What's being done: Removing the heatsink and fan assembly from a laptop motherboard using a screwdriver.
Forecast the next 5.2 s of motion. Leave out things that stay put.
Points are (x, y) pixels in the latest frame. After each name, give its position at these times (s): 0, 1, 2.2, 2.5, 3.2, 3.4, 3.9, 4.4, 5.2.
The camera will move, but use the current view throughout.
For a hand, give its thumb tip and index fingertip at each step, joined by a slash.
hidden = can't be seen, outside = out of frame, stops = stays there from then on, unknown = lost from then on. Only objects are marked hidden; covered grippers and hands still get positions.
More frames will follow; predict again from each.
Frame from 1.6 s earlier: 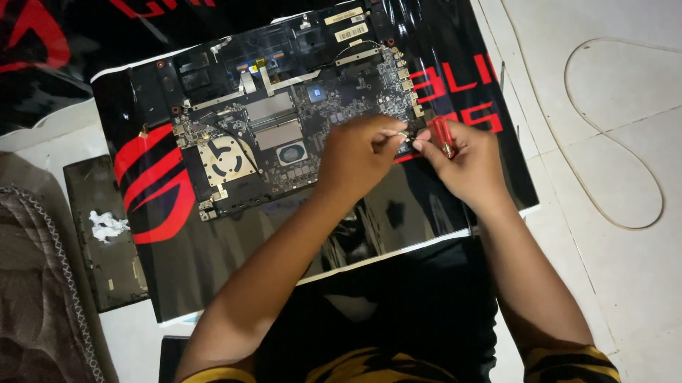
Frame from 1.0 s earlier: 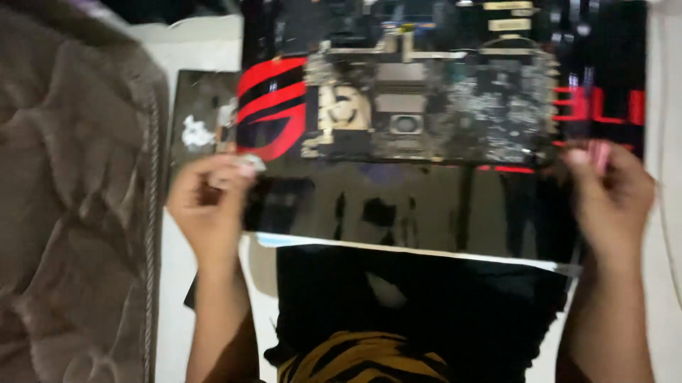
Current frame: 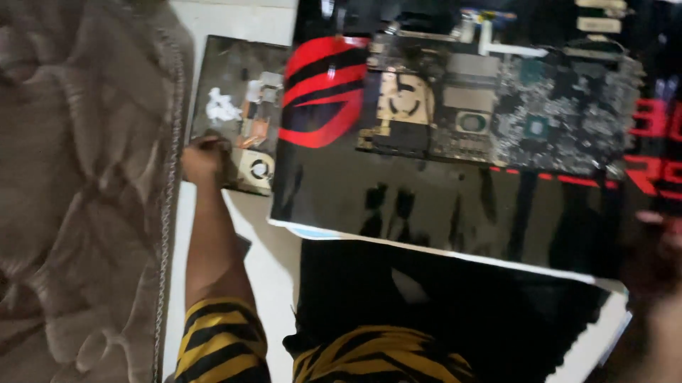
red-handled screwdriver: hidden outside (447, 140) (441, 141) (426, 141) (371, 142) hidden hidden hidden
left hand: (215, 148)/(217, 143) (383, 189)/(351, 141) (375, 184)/(353, 143) (376, 183)/(353, 143) (376, 185)/(354, 145) (375, 184)/(354, 144) (353, 171)/(351, 136) (344, 158)/(345, 151) (363, 156)/(353, 137)
right hand: (669, 238)/(654, 223) outside (431, 136)/(475, 112) (423, 141)/(464, 118) (403, 154)/(404, 135) (366, 157)/(360, 129) (363, 137)/(362, 125) (359, 152)/(345, 144) (366, 144)/(335, 137)

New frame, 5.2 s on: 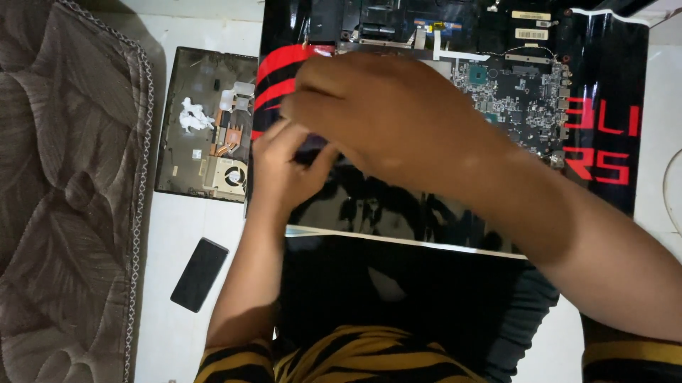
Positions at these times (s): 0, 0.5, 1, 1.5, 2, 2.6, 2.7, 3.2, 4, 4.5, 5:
red-handled screwdriver: hidden (339, 106) (392, 110) (372, 111) (327, 116) hidden hidden hidden (362, 101) (356, 101) (365, 98)
left hand: (336, 143)/(325, 124) (330, 151)/(317, 106) (325, 165)/(316, 150) (329, 148)/(326, 144) (324, 151)/(329, 146) (321, 148)/(314, 164) (320, 146)/(314, 159) (289, 158)/(272, 156) (326, 143)/(327, 134) (327, 145)/(328, 132) (327, 147)/(332, 138)
right hand: (335, 122)/(305, 113) (335, 119)/(304, 78) (383, 123)/(388, 57) (361, 128)/(362, 85) (322, 138)/(330, 108) (329, 120)/(334, 111) (341, 128)/(337, 114) (330, 157)/(319, 132) (361, 110)/(363, 72) (339, 121)/(345, 78) (333, 124)/(362, 88)

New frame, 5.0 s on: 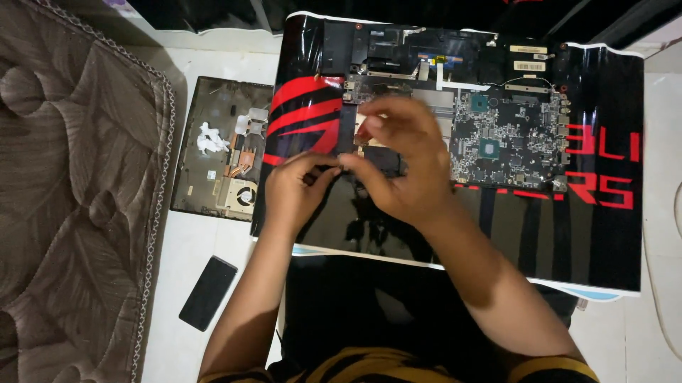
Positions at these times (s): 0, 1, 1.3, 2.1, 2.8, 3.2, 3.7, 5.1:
red-handled screwdriver: (365, 132) (357, 148) (420, 139) (618, 185) (591, 198) (585, 201) (584, 205) outside
left hand: (333, 173)/(337, 165) (335, 172)/(337, 168) (334, 175)/(339, 171) (207, 163)/(212, 156) (216, 184)/(220, 185) (211, 189)/(211, 186) (214, 177)/(209, 172) (418, 246)/(420, 213)
right hand: (337, 154)/(362, 123) (341, 147)/(355, 132) (400, 145)/(438, 121) (633, 184)/outside (627, 201)/(632, 196) (618, 203)/(619, 198) (614, 207)/(618, 202) outside

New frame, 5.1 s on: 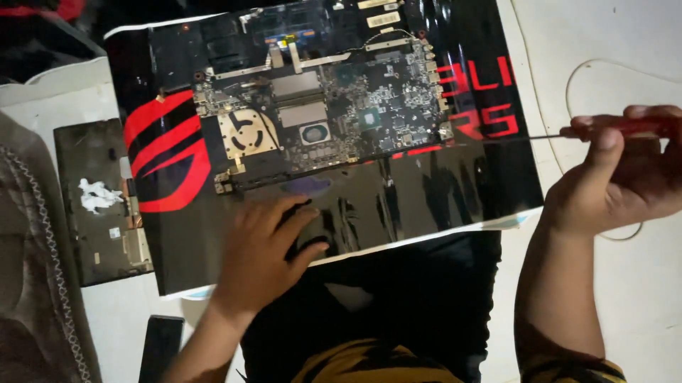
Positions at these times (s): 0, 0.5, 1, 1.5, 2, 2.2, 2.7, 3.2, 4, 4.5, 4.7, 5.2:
red-handled screwdriver: (591, 132) (576, 120) (576, 121) (582, 120) (568, 116) (560, 115) (555, 91) (555, 97) (509, 111) (519, 107) (521, 103) (528, 103)
left hand: (325, 246)/(315, 212) (328, 231)/(308, 200) stops
right hand: (615, 126)/(666, 119) (589, 110)/(643, 120) (591, 114)/(646, 121) (592, 111)/(643, 121) (570, 113)/(627, 116) (555, 94)/(609, 116) (522, 96)/(594, 84) (529, 82)/(586, 90) (544, 75)/(564, 73) (538, 85)/(586, 89) (560, 99)/(548, 87) (572, 96)/(548, 71)

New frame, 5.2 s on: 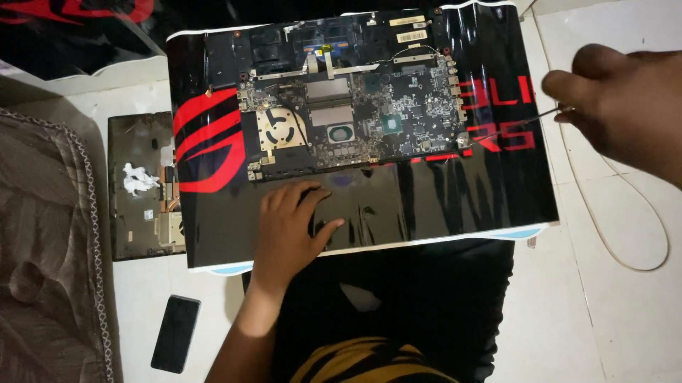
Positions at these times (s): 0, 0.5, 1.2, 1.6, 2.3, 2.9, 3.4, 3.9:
red-handled screwdriver: (543, 115) (527, 122) (504, 134) (506, 131) (516, 147) (606, 154) (597, 158) (510, 185)
left hand: (342, 220)/(326, 192) (344, 220)/(327, 192) (344, 219)/(330, 191) (357, 217)/(346, 185) (407, 187)/(402, 173) (421, 195)/(425, 178) (410, 197)/(413, 188) (74, 235)/(90, 236)
right hand: (586, 109)/(563, 85) (564, 129)/(566, 76) (579, 113)/(549, 107) (569, 111)/(562, 114) (584, 148)/(554, 130) (564, 175)/(537, 152) (550, 181)/(527, 162) (530, 199)/(532, 188)

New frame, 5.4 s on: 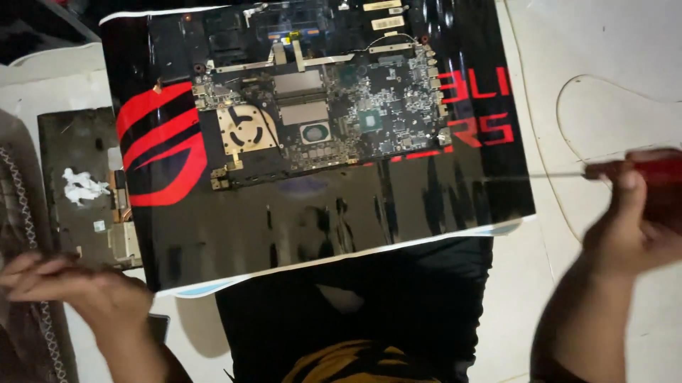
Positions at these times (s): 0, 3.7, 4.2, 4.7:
red-handled screwdriver: (607, 171) (529, 99) (501, 125) (503, 110)
left hand: (97, 280)/(7, 289) outside (259, 205)/(177, 151) (259, 200)/(182, 149)
right hand: (634, 173)/(652, 167) (558, 81)/(578, 74) (527, 111)/(552, 104) (538, 106)/(530, 85)

